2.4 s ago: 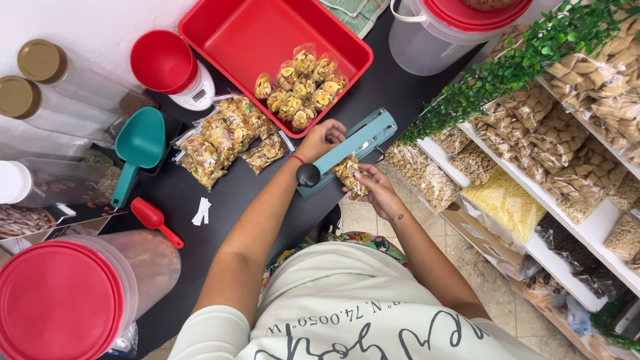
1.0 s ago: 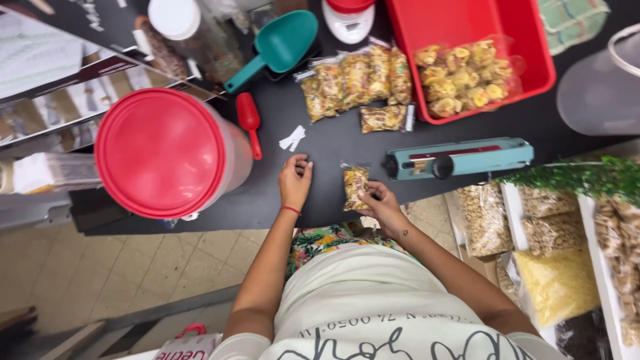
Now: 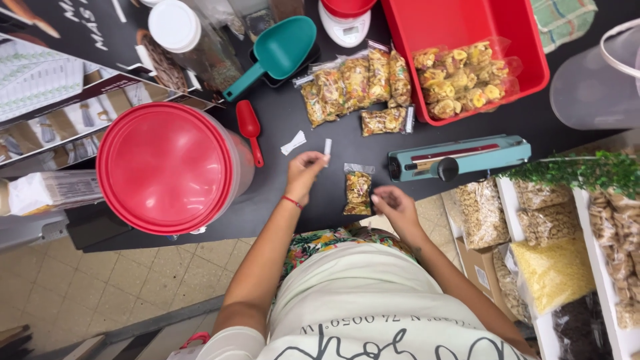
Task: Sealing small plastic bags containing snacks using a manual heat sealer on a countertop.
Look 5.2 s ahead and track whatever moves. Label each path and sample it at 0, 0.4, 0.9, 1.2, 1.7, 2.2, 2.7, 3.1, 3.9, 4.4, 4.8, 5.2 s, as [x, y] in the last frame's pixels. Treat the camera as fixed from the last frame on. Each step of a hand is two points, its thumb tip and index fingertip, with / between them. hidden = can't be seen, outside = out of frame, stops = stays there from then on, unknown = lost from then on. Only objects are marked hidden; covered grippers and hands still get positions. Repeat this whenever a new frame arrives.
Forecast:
small clear bag of snack mix: [358, 191] [358, 191] [355, 193] [354, 193] [353, 192] [356, 192] [357, 193] [357, 192] [355, 190] [386, 202] [419, 203] [442, 196]
small white paper label: [327, 150] [361, 162] [360, 157] [359, 156] [356, 161] [358, 166] [359, 171] [355, 169] [356, 173] [379, 181] [414, 177] hidden
left hand: [327, 158]/[324, 158] [355, 171]/[349, 160] [351, 172]/[353, 162] [350, 172]/[353, 169] [350, 173]/[349, 173] [351, 174]/[352, 173] [352, 172]/[355, 171] [356, 173]/[359, 165] [350, 176]/[352, 172] [373, 185]/[367, 175] [418, 178]/[415, 165] [438, 171]/[446, 156]
right hand: [374, 199]/[376, 192] [360, 161]/[360, 160] [362, 156]/[362, 155] [359, 156]/[360, 154] [355, 160]/[356, 158] [357, 171]/[359, 170] [365, 172]/[362, 168] [365, 172]/[363, 170] [349, 208]/[366, 186] [385, 208]/[384, 197] [418, 202]/[416, 197] [445, 195]/[441, 186]

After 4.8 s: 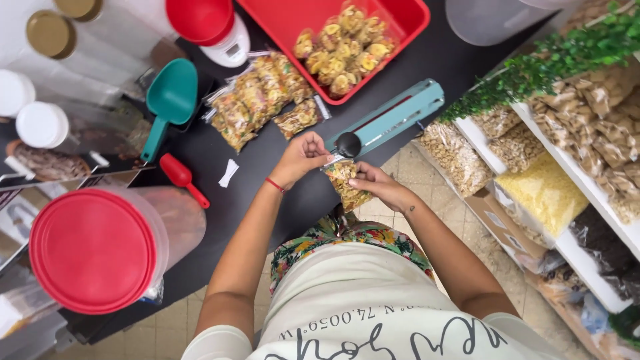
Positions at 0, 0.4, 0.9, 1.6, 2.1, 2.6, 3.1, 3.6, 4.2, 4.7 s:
small clear bag of snack mix: [347, 183] [373, 166] [384, 158] [381, 157] [384, 156] [382, 158] [386, 154] [387, 159] [384, 160] [383, 155]
left hand: [333, 161]/[325, 150] [356, 145]/[358, 127] [363, 105]/[363, 104] [370, 108]/[363, 114] [363, 114]/[356, 123] [357, 111]/[348, 126] [353, 106]/[347, 123] [353, 106]/[348, 122] [356, 107]/[348, 122] [353, 81]/[367, 98]
right hand: [351, 181]/[351, 176] [381, 163]/[379, 155] [393, 155]/[389, 147] [391, 152]/[386, 145] [394, 152]/[389, 146] [393, 154]/[387, 148] [389, 147]/[382, 140] [393, 152]/[386, 146] [396, 149]/[391, 147] [393, 144]/[389, 143]

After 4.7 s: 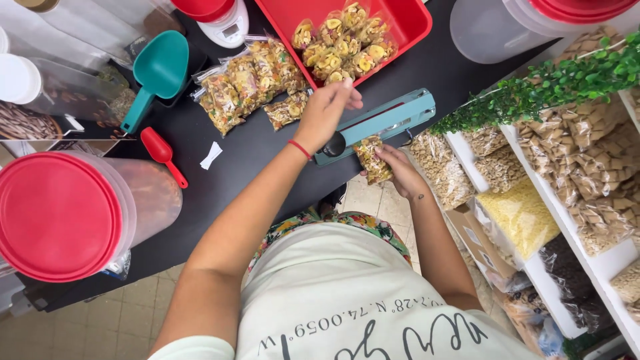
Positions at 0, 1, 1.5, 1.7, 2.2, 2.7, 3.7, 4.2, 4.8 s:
small clear bag of snack mix: [372, 159] [371, 158] [371, 156] [372, 156] [363, 168] [325, 186] [277, 159] [266, 132] [264, 128]
small white paper label: hidden hidden hidden hidden [358, 149] [311, 167] [252, 134] hidden hidden
left hand: [348, 80]/[361, 99] [372, 129]/[378, 119] [334, 140]/[339, 122] [316, 146]/[316, 134] [329, 175]/[326, 162] [292, 179]/[292, 176] [212, 164]/[199, 152] [208, 162]/[203, 158] [232, 103]/[226, 92]
right hand: [383, 150]/[380, 148] [384, 151]/[380, 151] [383, 150]/[381, 150] [373, 150]/[375, 146] [364, 174]/[364, 156] [317, 193]/[315, 170] [262, 153]/[272, 147] [255, 138]/[260, 137] [257, 181]/[254, 172]

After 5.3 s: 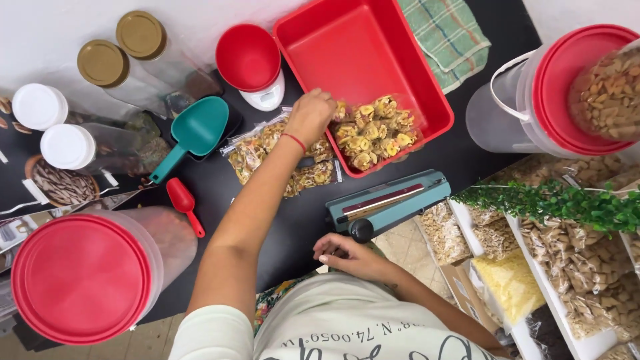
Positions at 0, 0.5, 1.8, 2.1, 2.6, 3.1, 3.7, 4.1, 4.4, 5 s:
small clear bag of snack mix with banana chips: [339, 110] [310, 121] [297, 250] [296, 255] [299, 254] [291, 244] [281, 255] [276, 262] [278, 261] [270, 268]
left hand: [333, 114]/[329, 114] [300, 129]/[295, 132] [275, 264]/[276, 261] [284, 274]/[280, 256] [284, 281]/[275, 245] [292, 255]/[292, 232] [289, 262]/[286, 246] [277, 271]/[271, 255] [273, 266]/[270, 258] [257, 266]/[255, 268]
right hand: [319, 257]/[313, 250] [310, 270]/[304, 258] [285, 267]/[297, 240] [285, 271]/[297, 244] [287, 271]/[299, 244] [285, 261]/[290, 239] [289, 259]/[291, 248] [290, 257]/[290, 256] [290, 256]/[288, 255] [280, 265]/[282, 265]

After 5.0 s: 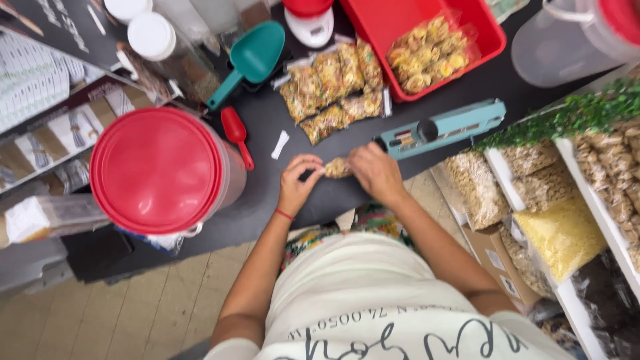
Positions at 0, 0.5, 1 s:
small clear bag of snack mix with banana chips: [337, 168] [338, 170] [354, 163]
left hand: [324, 168]/[322, 169] [343, 184]/[330, 165] [359, 166]/[345, 165]

